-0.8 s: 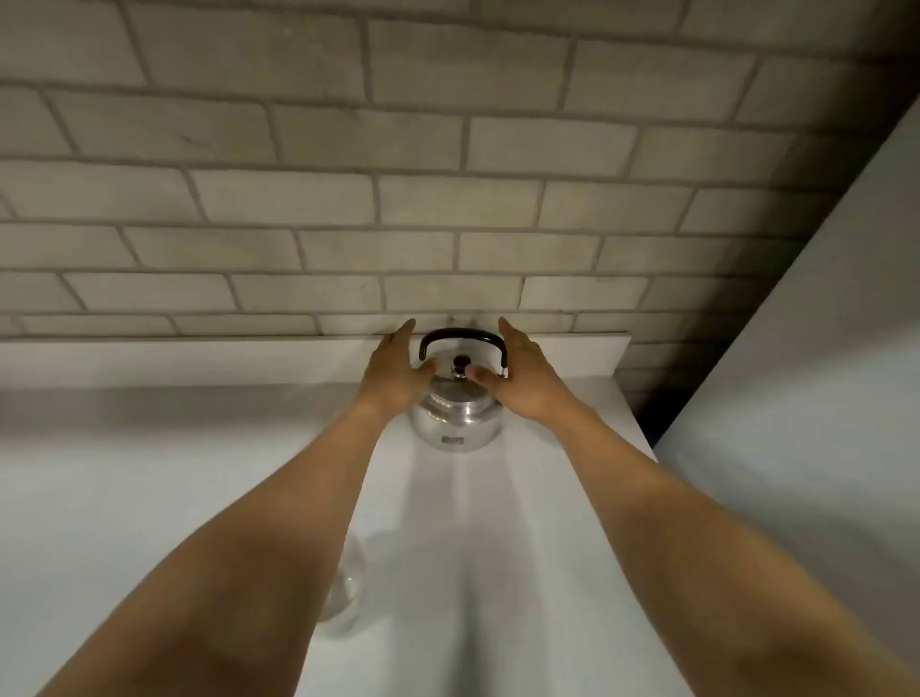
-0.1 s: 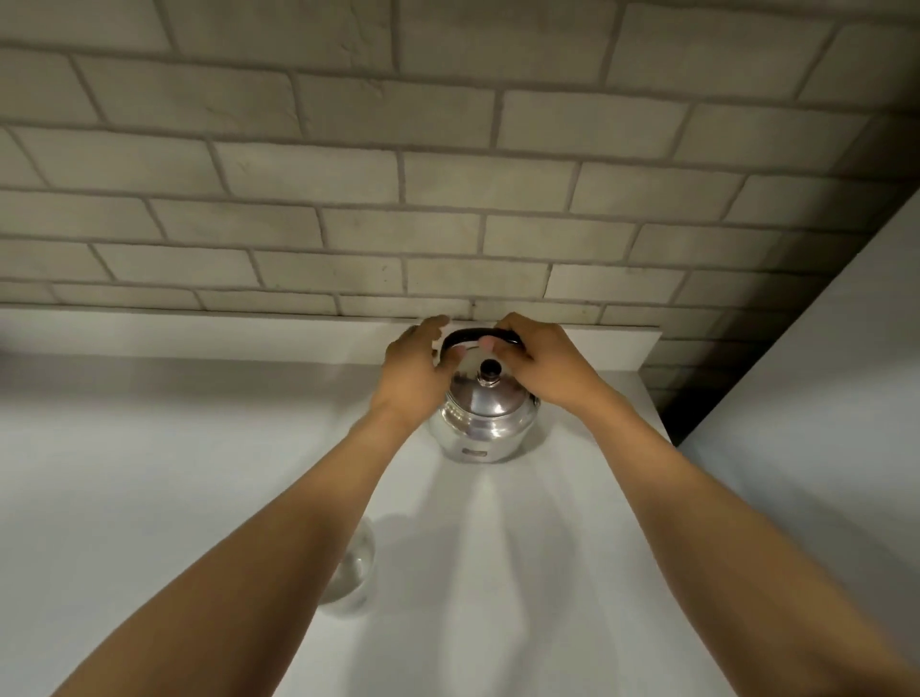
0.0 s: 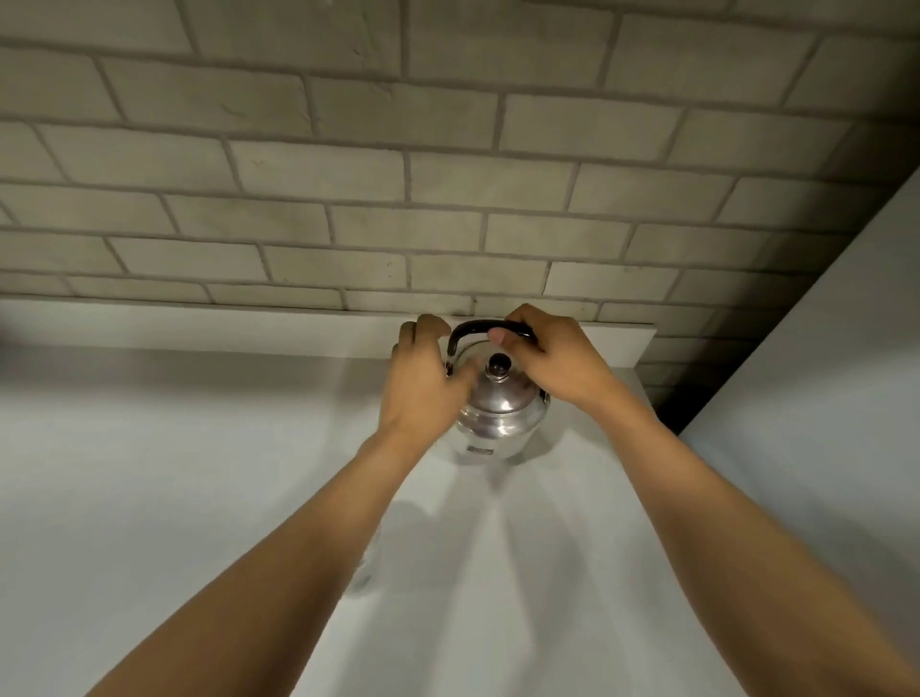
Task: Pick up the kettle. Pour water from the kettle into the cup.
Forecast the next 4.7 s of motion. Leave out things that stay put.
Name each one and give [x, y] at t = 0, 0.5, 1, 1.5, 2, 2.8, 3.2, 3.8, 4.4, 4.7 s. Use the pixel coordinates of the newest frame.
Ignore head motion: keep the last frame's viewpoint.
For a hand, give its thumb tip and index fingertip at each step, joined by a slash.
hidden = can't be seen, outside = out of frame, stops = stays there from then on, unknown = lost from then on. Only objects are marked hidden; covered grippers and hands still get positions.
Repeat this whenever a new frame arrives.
silver metal kettle with black handle: [494, 400] [529, 516] [520, 558] [509, 551] [501, 542] [513, 540] [510, 532] [513, 527] [509, 517] [506, 517]
left hand: [478, 357]/[450, 332] [528, 554]/[487, 472] [510, 569]/[465, 497] [493, 559]/[451, 483] [473, 545]/[429, 474] unknown
right hand: [493, 328]/[504, 340] [522, 432]/[540, 445] [497, 474]/[523, 481] [438, 463]/[473, 457] [360, 468]/[412, 446] [346, 467]/[391, 440] [340, 459]/[396, 433] [336, 466]/[393, 438] [325, 463]/[380, 435] [319, 465]/[380, 435]

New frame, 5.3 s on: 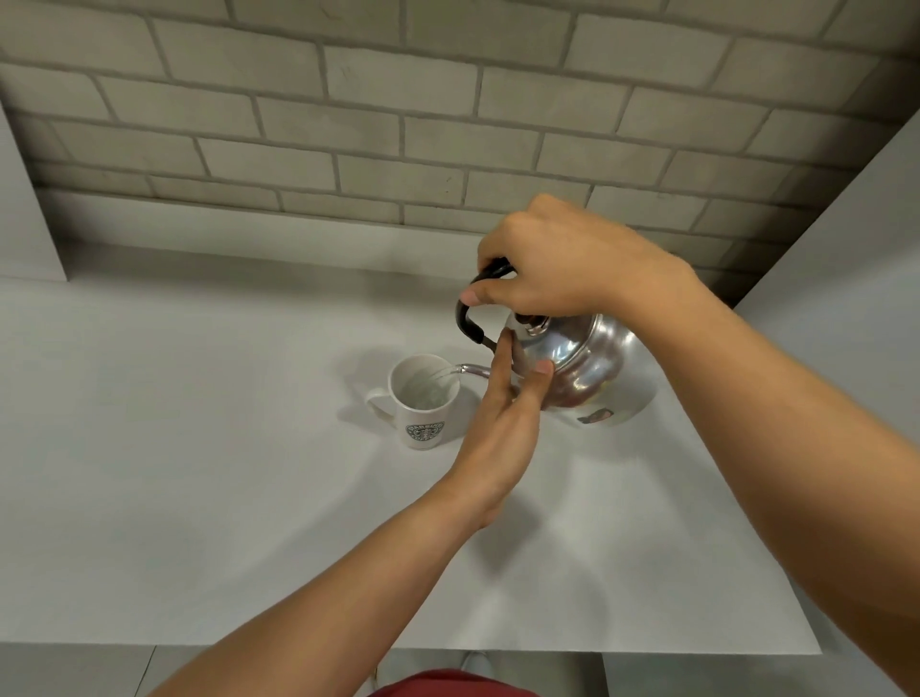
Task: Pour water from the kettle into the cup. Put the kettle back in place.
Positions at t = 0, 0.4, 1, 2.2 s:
silver metal kettle with black handle: [579, 358] [577, 374] [594, 379] [524, 286]
left hand: [552, 352]/[511, 311] [560, 382]/[525, 322] [537, 323]/[537, 281] [503, 230]/[510, 218]
right hand: [456, 290]/[490, 286] [535, 281]/[550, 285] [612, 288]/[609, 299] [572, 245]/[561, 254]

